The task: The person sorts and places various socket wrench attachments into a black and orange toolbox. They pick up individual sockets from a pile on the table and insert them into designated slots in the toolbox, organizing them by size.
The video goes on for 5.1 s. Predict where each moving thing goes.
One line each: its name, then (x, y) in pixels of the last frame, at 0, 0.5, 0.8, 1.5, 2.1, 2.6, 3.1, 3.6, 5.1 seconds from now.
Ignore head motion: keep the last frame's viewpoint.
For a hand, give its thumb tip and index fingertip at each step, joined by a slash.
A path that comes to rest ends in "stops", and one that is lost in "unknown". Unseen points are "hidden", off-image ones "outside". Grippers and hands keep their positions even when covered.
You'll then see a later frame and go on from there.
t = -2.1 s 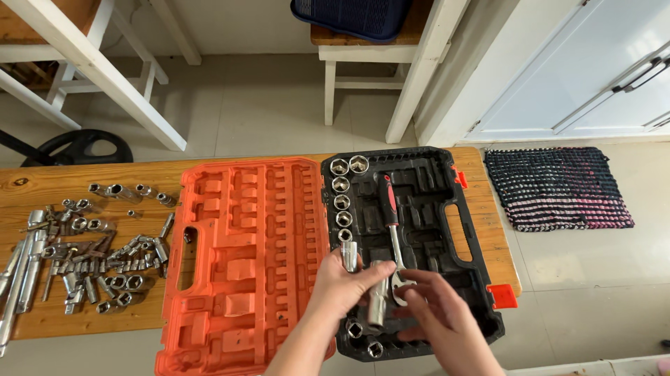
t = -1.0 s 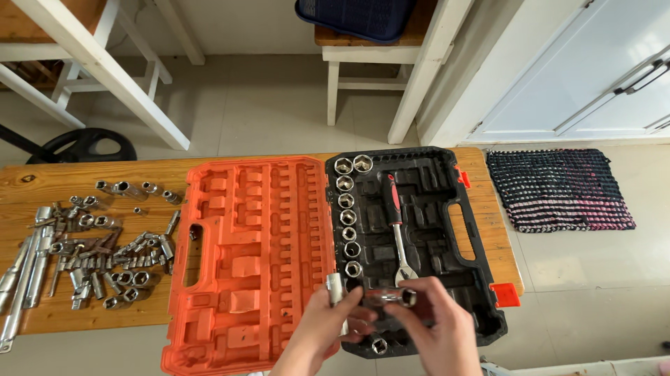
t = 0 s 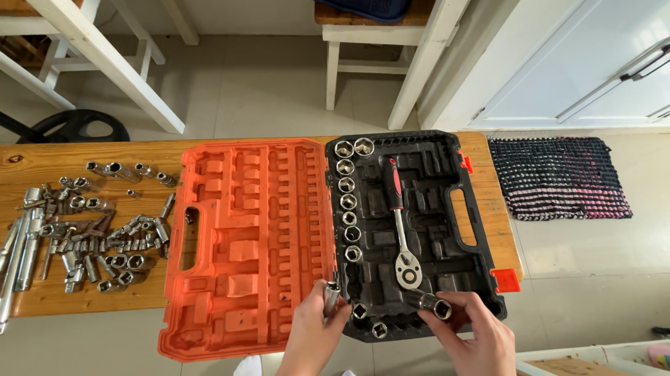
slim chrome deep socket: (332, 298) (333, 298) (331, 293) (330, 291) (329, 289) (307, 295) (304, 295) (311, 296) (324, 298)
wide chrome deep socket: (429, 304) (435, 312) (408, 325) (388, 324) (373, 342) (375, 333) (372, 329) (374, 334) (375, 292)
left hand: (349, 309)/(332, 286) (353, 304)/(337, 297) (358, 307)/(339, 299) (359, 307)/(338, 291) (362, 308)/(338, 288) (334, 297)/(312, 302) (328, 295)/(307, 300) (334, 299)/(314, 301) (340, 308)/(327, 293)
right hand: (426, 314)/(443, 298) (430, 323)/(448, 304) (411, 341)/(428, 312) (386, 342)/(398, 309) (369, 362)/(378, 334) (373, 352)/(374, 321) (365, 341)/(375, 315) (371, 343)/(375, 323) (379, 303)/(380, 278)

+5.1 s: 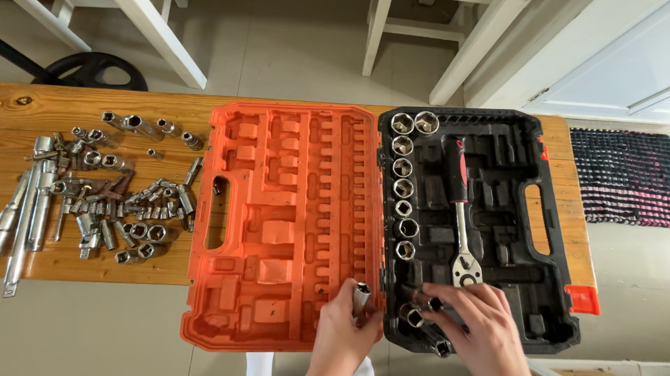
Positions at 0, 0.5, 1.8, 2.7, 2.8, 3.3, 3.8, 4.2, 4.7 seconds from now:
slim chrome deep socket: (360, 300) (366, 270) (406, 306) (364, 316) (364, 316) (357, 300) (334, 295) (365, 296) (406, 304)
wide chrome deep socket: (425, 302) (444, 314) (459, 315) (470, 330) (469, 330) (468, 331) (471, 336) (481, 349) (489, 365)
chrome deep socket with square drive end: (411, 315) (411, 315) (417, 321) (404, 340) (406, 341) (407, 337) (374, 294) (394, 303) (412, 316)
left hand: (380, 314)/(364, 294) (393, 288)/(364, 272) (413, 334)/(406, 299) (394, 311)/(380, 310) (398, 316)/(381, 310) (405, 321)/(370, 302) (379, 300)/(352, 293) (402, 311)/(389, 292) (416, 328)/(404, 297)
right hand: (428, 314)/(433, 287) (449, 334)/(454, 300) (464, 331)/(473, 302) (478, 345)/(492, 320) (479, 347)/(492, 320) (479, 349)/(491, 321) (478, 355)/(491, 325) (484, 367)/(497, 338) outside/(508, 362)

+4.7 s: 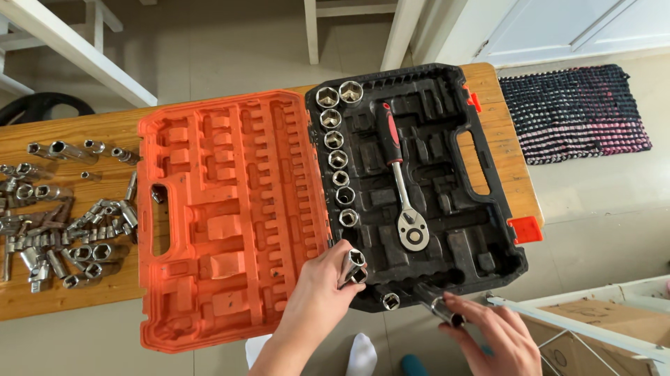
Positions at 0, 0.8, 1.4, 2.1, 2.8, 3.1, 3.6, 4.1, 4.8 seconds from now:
slim chrome deep socket: (352, 265) (318, 273) (318, 273) (324, 270) (316, 278) (317, 278) (318, 292) (349, 300) (353, 284)
wide chrome deep socket: (440, 307) (404, 334) (385, 338) (376, 341) (371, 306) (376, 294) (370, 300) (358, 307) (367, 298)
left hand: (364, 286)/(348, 259) (348, 295)/(319, 268) (347, 290)/(323, 273) (350, 298)/(325, 269) (331, 294)/(313, 264) (335, 293)/(319, 276) (345, 285)/(336, 284) (373, 314)/(353, 290) (366, 312)/(347, 271)
right hand: (447, 327)/(454, 300) (409, 358)/(417, 325) (392, 361)/(398, 333) (384, 364)/(390, 335) (368, 319)/(377, 292) (370, 307)/(379, 280) (377, 314)/(384, 285) (384, 322)/(390, 272) (369, 311)/(380, 280)

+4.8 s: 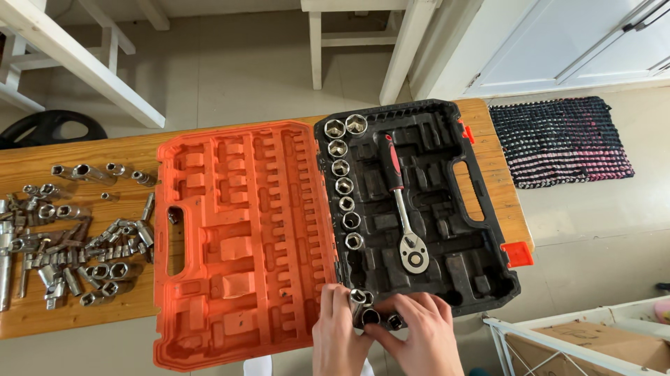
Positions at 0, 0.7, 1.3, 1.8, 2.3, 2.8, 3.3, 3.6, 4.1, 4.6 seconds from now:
slim chrome deep socket: (356, 303) (335, 299) (317, 305) (320, 305) (318, 303) (313, 302) (335, 303) (329, 301) (334, 283) (350, 289)
medium chrome deep socket: (394, 322) (394, 322) (394, 322) (406, 310) (400, 320) (387, 325) stops
left hand: (368, 329)/(350, 290) (370, 321)/(345, 297) (351, 316)/(326, 294) (350, 313)/(328, 300) (344, 309)/(324, 297) (341, 309)/(320, 296) (364, 317)/(341, 288) (355, 303)/(336, 292) (366, 291)/(340, 280) (312, 256)/(366, 268)
right hand: (371, 328)/(381, 299) (388, 336)/(391, 315) (398, 345)/(393, 304) (403, 317)/(408, 291) (398, 327)/(397, 303) (378, 331)/(381, 306) (380, 330)/(392, 316) (385, 343)/(389, 299) (389, 315)/(395, 304) (374, 287)/(369, 261)

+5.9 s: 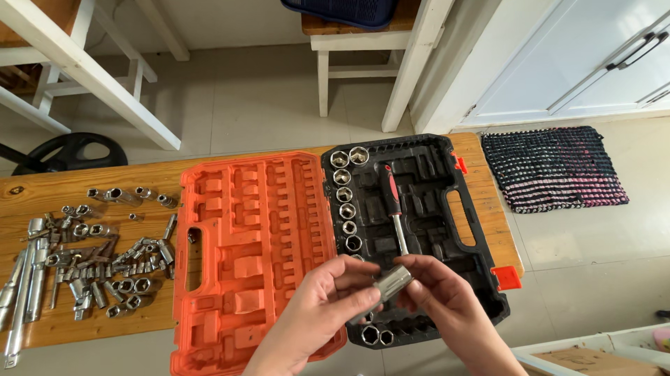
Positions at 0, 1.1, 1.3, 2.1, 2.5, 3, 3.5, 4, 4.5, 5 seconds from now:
slim chrome deep socket: (387, 288) (397, 274) (425, 283) (406, 336) (420, 337) hidden hidden hidden hidden hidden
thick chrome deep socket: (122, 196) (122, 196) (122, 196) (122, 196) (122, 196) (122, 196) (122, 196) (111, 197) (100, 198) (184, 250)
chrome spark plug socket: hidden hidden hidden hidden hidden hidden (118, 190) (118, 190) (85, 205) (166, 249)
left hand: (375, 294)/(380, 278) (402, 275)/(400, 257) (387, 283)/(380, 266) (381, 336)/(365, 309) (372, 332)/(356, 303) (201, 289)/(199, 286) (140, 281)/(136, 262) (95, 235)/(87, 221) (65, 222)/(54, 202) (159, 247)/(179, 242)
right hand: (409, 283)/(395, 264) (399, 292)/(402, 267) (414, 302)/(418, 278) (404, 346)/(399, 320) (413, 342)/(399, 308) (272, 265)/(269, 249) (152, 224)/(148, 210) (129, 200)/(117, 179) (98, 205)/(88, 189) (176, 227)/(184, 236)

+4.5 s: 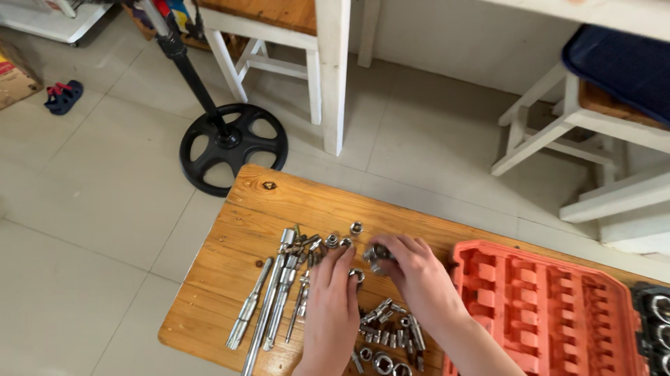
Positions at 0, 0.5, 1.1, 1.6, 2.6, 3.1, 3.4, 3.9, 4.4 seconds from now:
thick chrome deep socket: (380, 254) outside outside outside outside outside outside outside outside
chrome spark plug socket: (375, 263) (442, 352) outside outside outside outside outside outside outside
left hand: (355, 278)/(351, 250) (436, 347)/(444, 341) outside outside outside outside outside outside outside
right hand: (382, 265)/(378, 243) (506, 360)/(497, 365) outside outside outside outside outside outside outside

